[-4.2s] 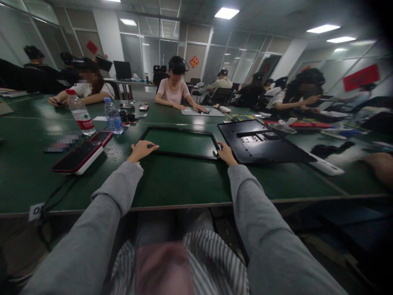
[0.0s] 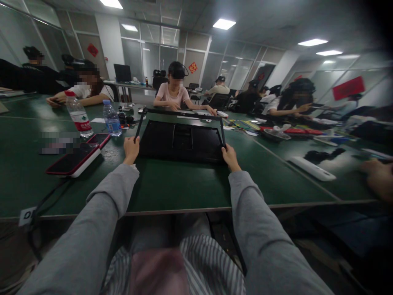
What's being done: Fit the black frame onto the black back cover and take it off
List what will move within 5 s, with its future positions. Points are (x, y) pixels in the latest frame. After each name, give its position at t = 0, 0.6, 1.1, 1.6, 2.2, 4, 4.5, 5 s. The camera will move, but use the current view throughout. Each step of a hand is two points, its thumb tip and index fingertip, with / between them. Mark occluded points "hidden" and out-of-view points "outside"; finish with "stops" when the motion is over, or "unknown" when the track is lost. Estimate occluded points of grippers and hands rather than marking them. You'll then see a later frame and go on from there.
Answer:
black rectangular bezel frame: (181, 135) (178, 140) (177, 141) (178, 144) (179, 143) (255, 139) (209, 124) (180, 129)
black plastic back cover: (181, 142) (181, 142) (181, 142) (178, 145) (179, 144) (253, 146) stops

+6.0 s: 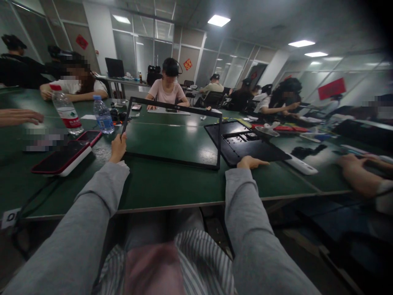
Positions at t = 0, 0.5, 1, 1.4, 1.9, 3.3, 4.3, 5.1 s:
black plastic back cover: (244, 143) (214, 139) (188, 137) (173, 139) stops

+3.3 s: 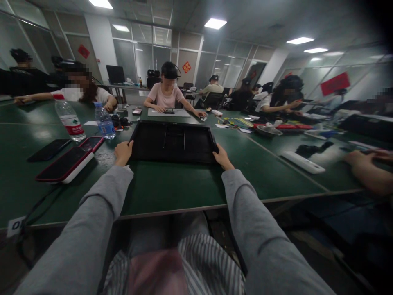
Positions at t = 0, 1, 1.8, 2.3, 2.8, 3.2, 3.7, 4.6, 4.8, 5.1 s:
black rectangular bezel frame: (174, 142) (175, 143) (174, 143) (173, 143) (172, 143) (173, 143) (175, 143) (250, 141) (250, 142) (252, 139)
black plastic back cover: (174, 143) (175, 144) (174, 144) (173, 144) (172, 144) (173, 144) (175, 144) (249, 142) stops
right hand: (211, 151)/(213, 141) (213, 152)/(215, 145) (211, 147)/(210, 142) (212, 150)/(212, 142) (210, 149)/(212, 141) (211, 149)/(210, 142) (214, 148)/(214, 141) (255, 158)/(275, 160) (257, 163)/(275, 163) (257, 158)/(279, 152)

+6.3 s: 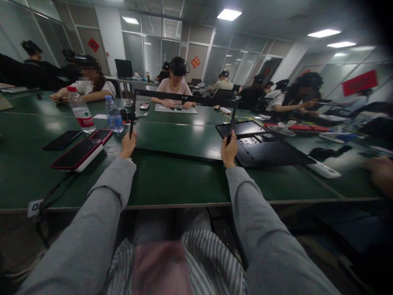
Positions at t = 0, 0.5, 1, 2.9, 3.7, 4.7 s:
black rectangular bezel frame: (182, 127) (178, 130) (179, 127) (185, 127) (183, 130) (185, 138)
black plastic back cover: (259, 143) (259, 143) (259, 143) (193, 134) (183, 139) (185, 139)
left hand: (135, 131)/(137, 136) (132, 130)/(134, 137) (131, 130)/(133, 137) (129, 130)/(133, 138) (133, 129)/(137, 137) (144, 137)/(145, 138)
right hand: (226, 139)/(231, 131) (223, 136)/(224, 135) (249, 139)/(250, 135) (221, 145)/(224, 136) (230, 132)/(229, 134) (225, 143)/(224, 139)

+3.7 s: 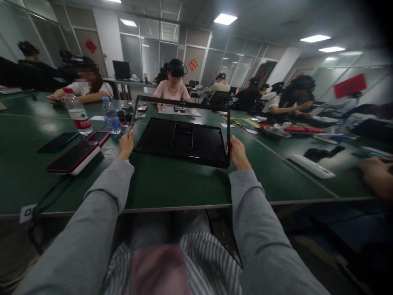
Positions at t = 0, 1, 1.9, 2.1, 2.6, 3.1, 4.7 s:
black rectangular bezel frame: (181, 132) (183, 139) (178, 140) (178, 140) (187, 137) (238, 139) (181, 126)
black plastic back cover: (181, 140) (183, 140) (178, 141) (178, 141) (187, 138) (238, 141) (251, 142)
left hand: (131, 131)/(135, 139) (142, 138)/(142, 140) (139, 139)/(137, 143) (135, 138)/(135, 141) (130, 138)/(127, 136) (127, 140)/(125, 135) (133, 132)/(137, 137)
right hand: (228, 134)/(226, 135) (223, 144)/(222, 140) (215, 146)/(217, 140) (215, 147)/(217, 141) (224, 145)/(223, 140) (251, 153)/(265, 152) (225, 137)/(234, 128)

